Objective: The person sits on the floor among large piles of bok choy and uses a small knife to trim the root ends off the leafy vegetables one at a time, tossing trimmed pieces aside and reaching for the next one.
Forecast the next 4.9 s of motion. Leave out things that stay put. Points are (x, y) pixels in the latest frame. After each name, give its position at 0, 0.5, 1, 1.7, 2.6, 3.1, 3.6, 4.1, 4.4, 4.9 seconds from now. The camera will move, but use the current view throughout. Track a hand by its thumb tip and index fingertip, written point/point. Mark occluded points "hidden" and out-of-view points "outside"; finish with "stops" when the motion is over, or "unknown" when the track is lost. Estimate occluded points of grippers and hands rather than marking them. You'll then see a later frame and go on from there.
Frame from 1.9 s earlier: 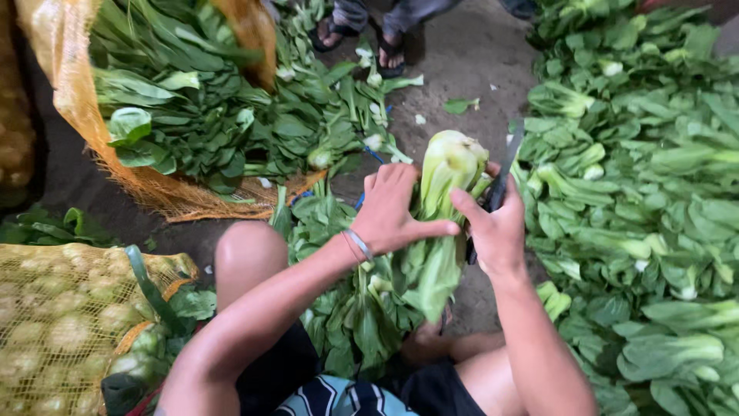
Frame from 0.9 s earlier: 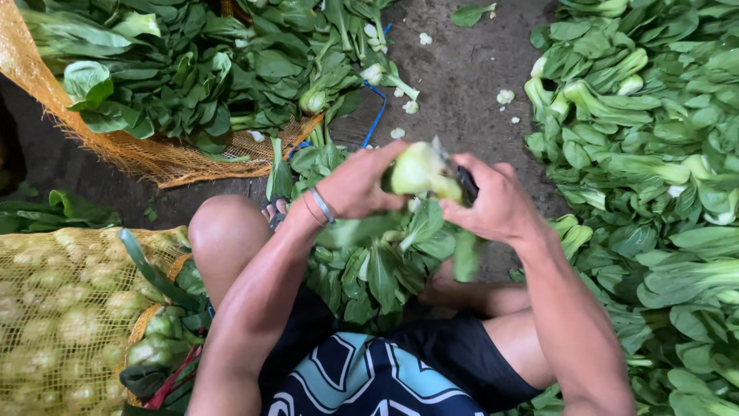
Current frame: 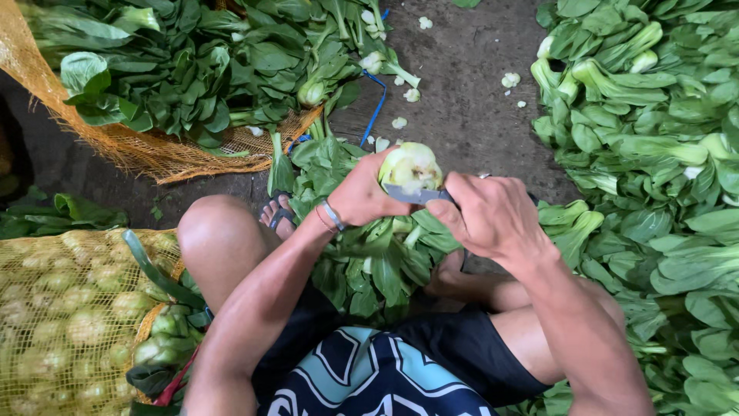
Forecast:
small black-handled knife: (430, 196) (430, 197) (444, 185) (449, 180) (461, 180) (456, 192) (407, 202) (413, 198) (411, 216) (412, 208)
bok choy head: (410, 173) (409, 179) (407, 193) (410, 196) (393, 192) (398, 191) (390, 176) (395, 182) (393, 199) (401, 210)
left hand: (418, 209)/(424, 166) (413, 217)/(425, 177) (406, 230)/(419, 202) (417, 231)/(414, 172) (406, 208)/(406, 165) (400, 214)/(402, 166) (388, 201)/(383, 156) (397, 207)/(388, 160) (396, 230)/(392, 178) (394, 235)/(397, 182)
right hand: (427, 203)/(458, 197) (424, 200)/(462, 188) (437, 195)/(460, 180) (415, 216)/(426, 181) (433, 189)/(434, 184) (415, 209)/(432, 184) (397, 211)/(418, 194) (405, 205)/(427, 197) (409, 219)/(437, 213) (389, 233)/(410, 186)

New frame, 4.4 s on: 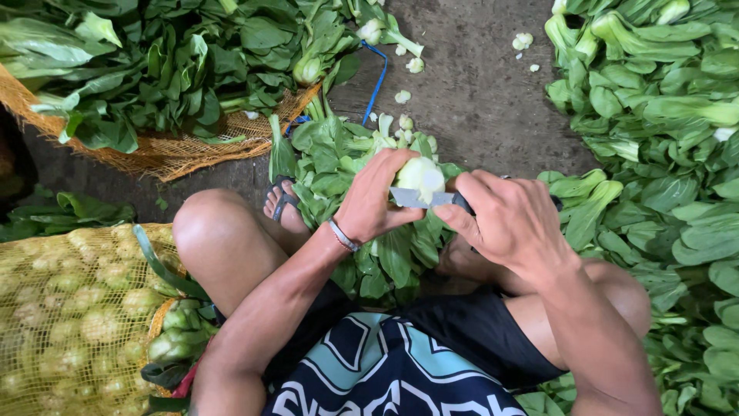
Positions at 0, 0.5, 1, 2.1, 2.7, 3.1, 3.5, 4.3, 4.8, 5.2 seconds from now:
small black-handled knife: (441, 200) (441, 191) (475, 278) (550, 162) (516, 144) (497, 134) (488, 139) (600, 146) (463, 159) (491, 131)
bok choy head: (418, 181) (427, 193) (432, 205) hidden hidden hidden hidden hidden hidden hidden
large bok choy head: hidden hidden hidden hidden hidden (177, 70) (232, 33) (453, 136) (412, 169) (376, 174)
left hand: (422, 214)/(416, 158) (418, 219)/(421, 162) (376, 226)/(365, 184) (194, 93)/(149, 72) (182, 46)/(186, 52) (151, 25)/(145, 24) outside (332, 141)/(314, 54) (421, 215)/(409, 111) (364, 147)/(373, 98)
right hand: (440, 204)/(469, 195) (417, 219)/(437, 167) (474, 207)/(459, 208) (529, 166)/(529, 154) unknown

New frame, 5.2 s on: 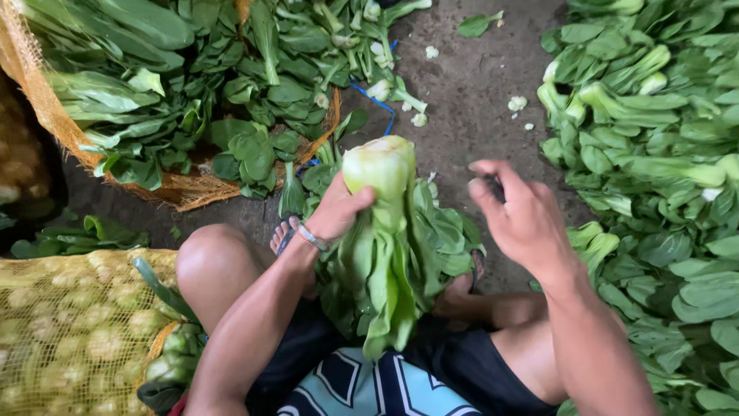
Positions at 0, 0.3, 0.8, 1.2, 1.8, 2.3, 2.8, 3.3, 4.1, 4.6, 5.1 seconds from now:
small black-handled knife: (492, 185) (431, 216) (434, 226) (453, 220) (454, 236) (466, 225) (459, 234) (490, 213) (426, 243) (431, 238) (437, 240)
large bok choy head: (383, 220) (405, 194) (408, 198) (412, 211) (413, 224) (413, 218) (414, 215) (405, 217) (407, 203) (402, 196) (411, 213)
left hand: (374, 194)/(384, 151) (416, 232)/(400, 161) (414, 242)/(403, 164) (415, 251)/(407, 173) (408, 266)/(416, 184) (406, 264)/(417, 188) (420, 266)/(409, 179) (411, 263)/(410, 179) (424, 233)/(393, 171) (413, 228)/(382, 166) (415, 247)/(393, 179)
right hand: (473, 186)/(477, 169) (434, 224)/(454, 211) (435, 232)/(456, 218) (443, 233)/(462, 209) (461, 247)/(487, 232) (479, 227)/(506, 223) (460, 254)/(474, 230) (452, 238)/(465, 196) (429, 259)/(460, 247) (433, 251)/(461, 240) (439, 253)/(468, 249)

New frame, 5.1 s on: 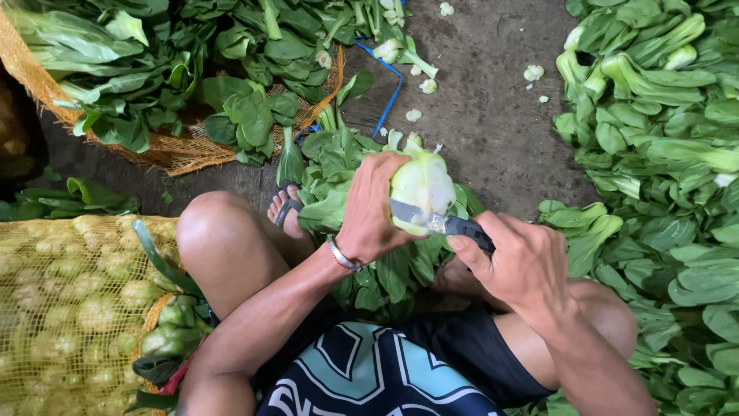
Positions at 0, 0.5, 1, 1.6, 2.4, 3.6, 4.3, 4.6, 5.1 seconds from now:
small black-handled knife: (448, 224) (477, 191) (441, 231) (470, 217) outside (569, 176) (643, 119) (595, 167) (481, 199)
large bok choy head: (421, 194) (418, 209) (422, 186) (439, 212) hidden hidden hidden hidden hidden
bok choy head: (244, 118) (244, 118) (244, 118) hidden hidden (268, 118) (489, 91) (489, 167) (443, 153)
left hand: (422, 229)/(405, 157) (426, 230)/(406, 171) (443, 223)/(399, 148) (425, 251)/(425, 177) (330, 187)/(303, 105) (270, 121)/(254, 115) (447, 159)/(476, 81) (467, 229)/(495, 148) (450, 203)/(442, 113)
right hand: (450, 240)/(480, 235) (483, 209)/(512, 221) (448, 251)/(475, 242) (425, 244)/(466, 192) outside (549, 185)/(545, 177) (565, 165)/(583, 97) (517, 202)/(538, 154) (484, 224)/(515, 205)

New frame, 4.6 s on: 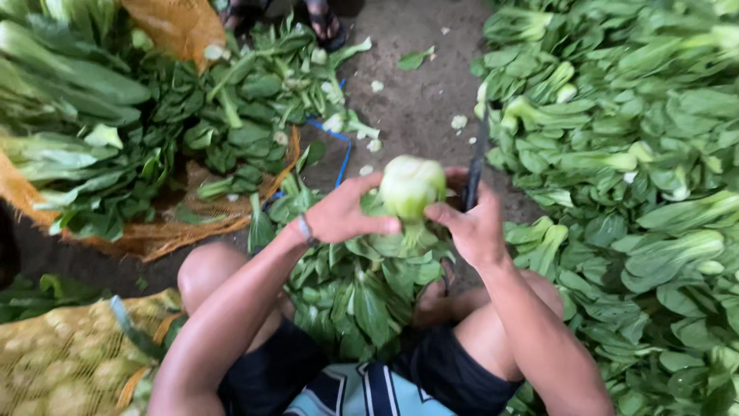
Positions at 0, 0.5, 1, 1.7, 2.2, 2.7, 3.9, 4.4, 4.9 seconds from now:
small black-handled knife: (475, 173) (397, 214) (391, 216) (405, 215) (426, 224) (446, 223) (406, 215) (386, 229) (390, 234)
bok choy head: (411, 194) (364, 189) (362, 198) (367, 205) (379, 227) (372, 238) (370, 203) (369, 206) (371, 217)
left hand: (397, 243)/(404, 175) (378, 224)/(355, 155) (366, 229)/(353, 169) (373, 236)/(361, 176) (390, 266)/(376, 194) (372, 269)/(382, 208) (386, 238)/(361, 179) (371, 228)/(352, 185) (371, 233)/(358, 196)
right hand: (425, 210)/(437, 174) (400, 230)/(427, 215) (393, 224)/(429, 215) (404, 220)/(439, 217) (393, 258)/(412, 206) (410, 261)/(407, 217) (400, 234)/(412, 198) (387, 240)/(404, 212) (390, 243)/(404, 216)

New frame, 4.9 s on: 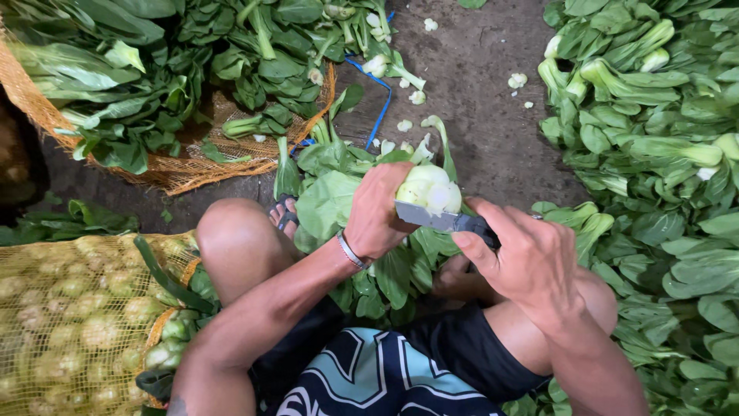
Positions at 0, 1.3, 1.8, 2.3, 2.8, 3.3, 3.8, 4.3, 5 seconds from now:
small black-handled knife: (453, 222) outside (546, 180) (545, 185) (496, 155) (513, 132) (523, 163) (484, 186) (453, 216)
bok choy head: (427, 194) outside hidden hidden hidden hidden hidden hidden hidden
small bok choy head: (252, 125) (252, 125) (252, 125) (252, 125) (275, 66) (462, 185) (449, 187) (420, 178) (421, 203)
left hand: (422, 211)/(416, 169) (364, 208)/(343, 118) (240, 157)/(232, 151) (242, 122)/(238, 106) (272, 81)/(245, 52) (454, 104)/(470, 109) (460, 215)/(477, 150) (443, 213)/(436, 174) (431, 225)/(438, 185)
right hand: (453, 234)/(470, 203) outside (535, 192)/(532, 179) (525, 198)/(526, 187) (483, 173)/(484, 156) (467, 164)/(481, 126) (471, 183)/(492, 164) (476, 198)/(492, 174) (447, 225)/(489, 218)

